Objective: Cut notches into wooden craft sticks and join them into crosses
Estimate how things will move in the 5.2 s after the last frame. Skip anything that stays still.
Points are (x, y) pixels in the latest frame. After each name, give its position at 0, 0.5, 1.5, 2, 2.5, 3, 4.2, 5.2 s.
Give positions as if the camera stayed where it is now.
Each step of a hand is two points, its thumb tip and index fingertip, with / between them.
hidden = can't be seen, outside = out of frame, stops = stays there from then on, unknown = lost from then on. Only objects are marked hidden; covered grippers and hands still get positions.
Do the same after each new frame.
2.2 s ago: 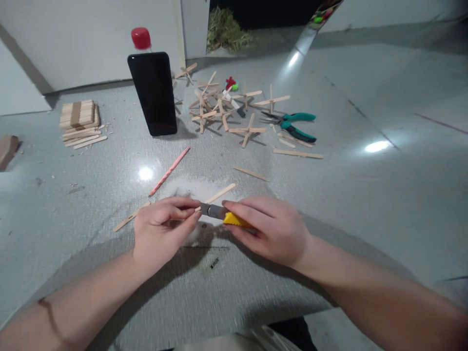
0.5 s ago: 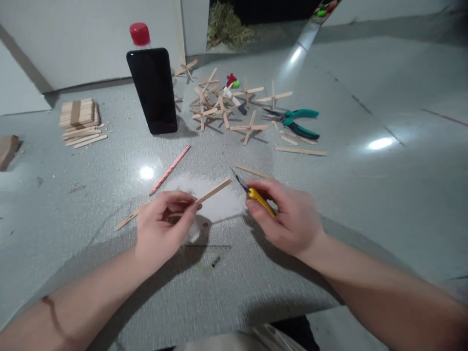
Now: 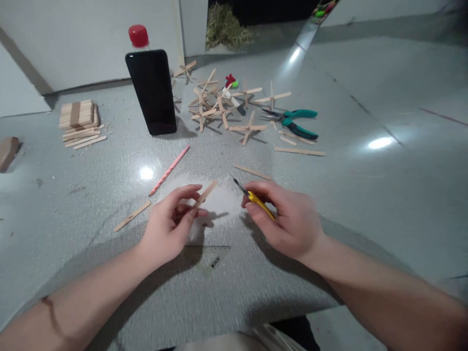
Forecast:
yellow and black utility knife: (257, 201) (254, 204) (257, 207) (332, 205) (282, 253) (278, 244) (260, 225) (259, 237)
wooden craft stick: (199, 203) (195, 198) (202, 210) (201, 219) (204, 221) (200, 220) (204, 222) (205, 224)
left hand: (193, 210)/(201, 190) (195, 208)/(196, 182) (203, 213)/(207, 206) (203, 216)/(204, 218) (203, 222)/(202, 224) (200, 220)/(188, 236) (206, 223)/(214, 209) (208, 228)/(215, 210)
right hand: (248, 203)/(240, 194) (246, 205)/(236, 196) (254, 199)/(244, 187) (299, 180)/(269, 176) (245, 235)/(231, 215) (236, 227)/(230, 218) (219, 220)/(213, 220) (222, 225)/(209, 226)

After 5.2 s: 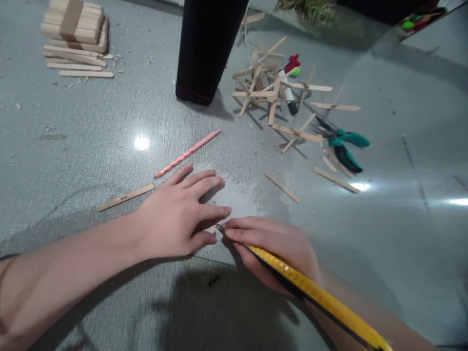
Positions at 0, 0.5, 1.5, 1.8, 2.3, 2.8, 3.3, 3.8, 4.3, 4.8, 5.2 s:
yellow and black utility knife: (296, 281) (294, 281) (288, 282) (294, 279) (285, 285) (294, 278) (293, 279) (291, 282) (288, 288) (296, 286) (292, 284)

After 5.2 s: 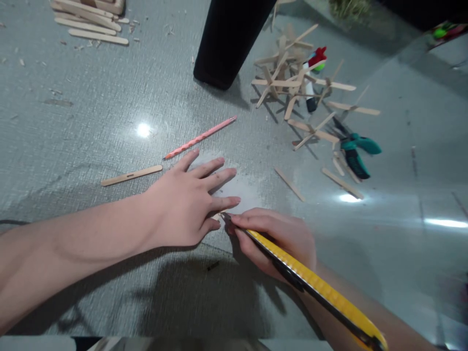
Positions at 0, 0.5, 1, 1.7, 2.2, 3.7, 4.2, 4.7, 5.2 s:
right hand: (235, 227)/(229, 227) (232, 228)/(227, 231) (239, 226)/(230, 228) (234, 232)/(230, 237) (237, 227)/(230, 232) (235, 231)/(229, 234) (237, 230)/(226, 230) (235, 229)/(231, 236) (236, 230)/(231, 235)

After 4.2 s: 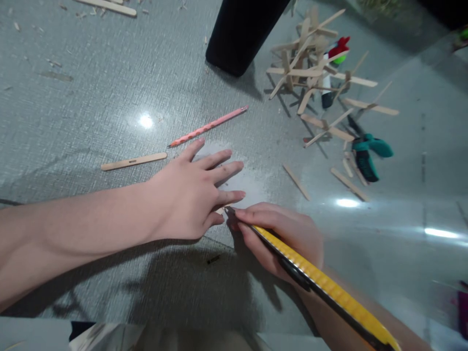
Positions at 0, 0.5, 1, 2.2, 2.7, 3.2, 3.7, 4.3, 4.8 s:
yellow and black utility knife: (307, 273) (303, 273) (306, 271) (309, 277) (313, 270) (336, 262) (328, 266) (313, 264) (303, 266)
left hand: (225, 216)/(243, 197) (225, 217)/(242, 196) (224, 217)/(242, 197) (226, 217)/(241, 196) (228, 222)/(242, 196) (231, 197)/(234, 196) (224, 193)/(224, 206) stops
right hand: (241, 224)/(231, 222) (239, 223)/(236, 229) (241, 224)/(235, 228) (238, 226)/(240, 239) (245, 223)/(240, 227) (256, 218)/(252, 213) (252, 220)/(248, 218) (249, 221)/(242, 218) (245, 223)/(238, 220)

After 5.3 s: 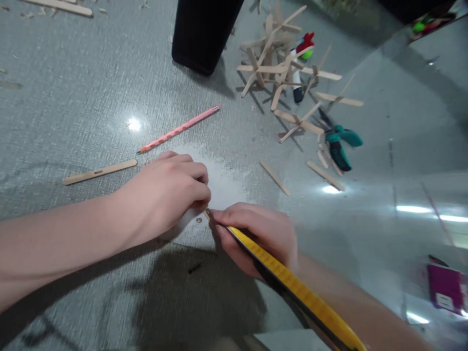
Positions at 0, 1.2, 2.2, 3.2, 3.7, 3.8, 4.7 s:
yellow and black utility knife: (278, 273) (255, 280) (295, 284) (302, 264) (316, 251) (315, 248) (282, 266)
right hand: (220, 226)/(211, 229) (213, 234)/(196, 237) (238, 237)/(239, 247) (233, 230)/(224, 228) (242, 221)/(239, 216) (243, 219)/(240, 217) (228, 229)/(216, 226)

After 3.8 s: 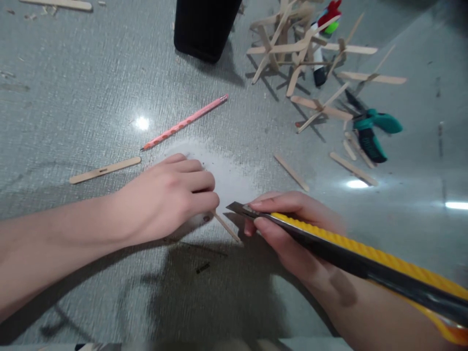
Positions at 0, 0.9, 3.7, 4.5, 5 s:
yellow and black utility knife: (342, 253) (300, 273) (238, 319) (322, 251) (311, 253)
wooden craft stick: (216, 215) (215, 214) (204, 168) (216, 199) (214, 200)
left hand: (211, 202)/(208, 211) (212, 203)/(209, 212) (195, 179)/(199, 187) (204, 186)/(210, 195) (207, 187)/(209, 196)
right hand: (254, 217)/(250, 216) (237, 229)/(223, 226) (239, 288)/(231, 295) (238, 217)/(229, 211) (234, 218)/(224, 213)

